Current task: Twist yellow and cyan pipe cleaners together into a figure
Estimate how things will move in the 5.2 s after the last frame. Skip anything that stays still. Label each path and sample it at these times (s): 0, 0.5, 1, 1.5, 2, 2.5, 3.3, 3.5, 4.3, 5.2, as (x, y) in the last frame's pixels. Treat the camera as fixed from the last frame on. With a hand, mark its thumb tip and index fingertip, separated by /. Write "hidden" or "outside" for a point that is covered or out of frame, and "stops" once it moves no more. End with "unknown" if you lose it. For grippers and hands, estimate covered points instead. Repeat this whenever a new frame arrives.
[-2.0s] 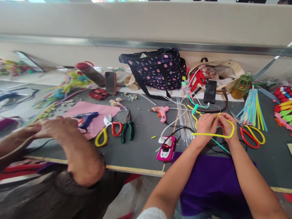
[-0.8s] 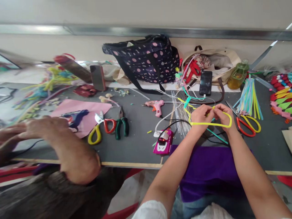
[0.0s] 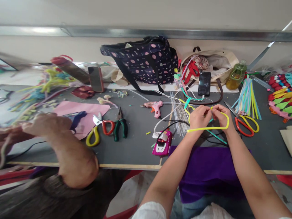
yellow and cyan pipe cleaner figure: (209, 113) (209, 113) (209, 112) (209, 113) (208, 113) (208, 113) (208, 113) (208, 113) (209, 112) (203, 110)
left hand: (210, 111)/(212, 112) (210, 110)/(211, 111) (210, 109)/(210, 111) (210, 109)/(210, 110) (210, 110)/(211, 111) (209, 110)/(210, 112) (209, 111)/(210, 110) (209, 111)/(210, 111) (211, 109)/(211, 111) (205, 109)/(203, 112)
right hand: (212, 110)/(212, 112) (212, 109)/(212, 112) (213, 108)/(213, 111) (213, 109)/(213, 111) (212, 109)/(212, 112) (212, 110)/(212, 112) (212, 110)/(212, 111) (212, 111)/(212, 112) (213, 110)/(213, 111) (241, 103)/(239, 104)

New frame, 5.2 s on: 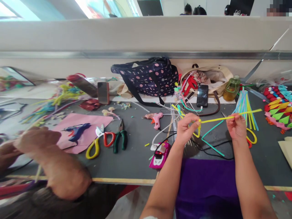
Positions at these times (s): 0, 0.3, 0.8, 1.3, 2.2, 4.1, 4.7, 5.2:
yellow and cyan pipe cleaner figure: (200, 123) (200, 123) (200, 121) (205, 124) (206, 125) (205, 124) (202, 122) (203, 122)
multicolored ornament with pompoms and felt triangles: (278, 108) (278, 108) (278, 108) (278, 108) (269, 103) (275, 110) stops
left hand: (201, 122)/(200, 124) (201, 123)/(200, 125) (198, 121)/(198, 122) (206, 123)/(205, 126) (205, 126)/(209, 126) (204, 125)/(207, 126) (202, 122)/(204, 122) (203, 121)/(204, 120)
right hand: (236, 116)/(235, 116) (245, 115)/(244, 116) (251, 120)/(241, 106) (205, 128)/(206, 120) (256, 98)/(259, 99) (240, 96)/(240, 100) (207, 119)/(204, 117) (207, 121)/(206, 123)

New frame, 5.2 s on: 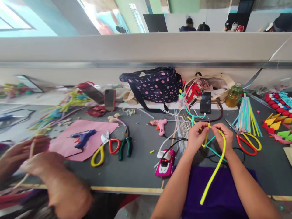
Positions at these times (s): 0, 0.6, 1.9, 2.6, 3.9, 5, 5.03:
yellow and cyan pipe cleaner figure: (209, 128) (211, 127) (213, 128) (214, 129) (215, 133) stops
left hand: (209, 128)/(210, 127) (211, 129)/(213, 125) (213, 131)/(215, 132) (215, 132)/(214, 129) (210, 127)/(210, 128) stops

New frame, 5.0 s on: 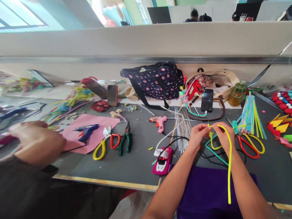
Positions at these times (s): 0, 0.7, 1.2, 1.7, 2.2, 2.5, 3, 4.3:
yellow and cyan pipe cleaner figure: (216, 133) (217, 133) (223, 130) (222, 132) (219, 133) (217, 133) (206, 126) (223, 136)
left hand: (212, 128)/(210, 129) (212, 128)/(210, 129) (210, 127)/(207, 128) (209, 126)/(207, 127) (209, 126)/(207, 127) (207, 124)/(205, 125) (189, 119)/(189, 119) (206, 123)/(203, 126)
right hand: (214, 125)/(213, 127) (217, 124)/(214, 125) (249, 118)/(244, 120) (245, 119)/(240, 117) (222, 125)/(220, 128) (224, 123)/(224, 123) (258, 121)/(250, 119) (246, 118)/(240, 121)

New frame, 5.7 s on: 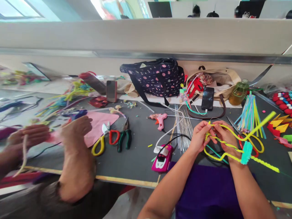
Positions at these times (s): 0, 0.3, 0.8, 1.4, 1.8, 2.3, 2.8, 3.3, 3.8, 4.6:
yellow and cyan pipe cleaner figure: (226, 142) (227, 142) (227, 143) (227, 145) (225, 145) (226, 144) (224, 145) (221, 146) (219, 145) (213, 142)
left hand: (211, 125)/(210, 128) (213, 127)/(211, 129) (213, 127)/(214, 129) (213, 127)/(213, 131) (212, 127)/(212, 131) (214, 126)/(213, 129) (214, 128)/(216, 124) (211, 127)/(215, 127) (211, 127)/(213, 128) (213, 128)/(213, 129)

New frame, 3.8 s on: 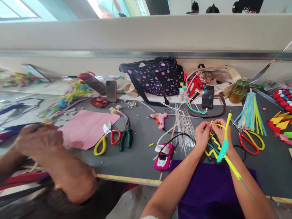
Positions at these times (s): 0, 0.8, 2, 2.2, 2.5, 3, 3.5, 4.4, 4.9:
yellow and cyan pipe cleaner figure: (219, 143) (213, 140) (207, 132) (208, 133) (209, 131) (217, 123) (217, 123) (215, 125) (216, 127)
left hand: (211, 125)/(213, 126) (214, 126)/(213, 128) (213, 132)/(214, 134) (214, 133)/(214, 135) (212, 129)/(216, 131) (198, 117)/(200, 118) (215, 128)/(216, 123) (216, 130)/(216, 128) (217, 132)/(215, 132)
right hand: (213, 124)/(213, 125) (214, 124)/(213, 125) (216, 129)/(215, 132) (216, 130)/(217, 133) (219, 128)/(220, 130) (231, 122)/(231, 124) (225, 125)/(225, 127) (218, 128)/(217, 129) (219, 130)/(216, 132)

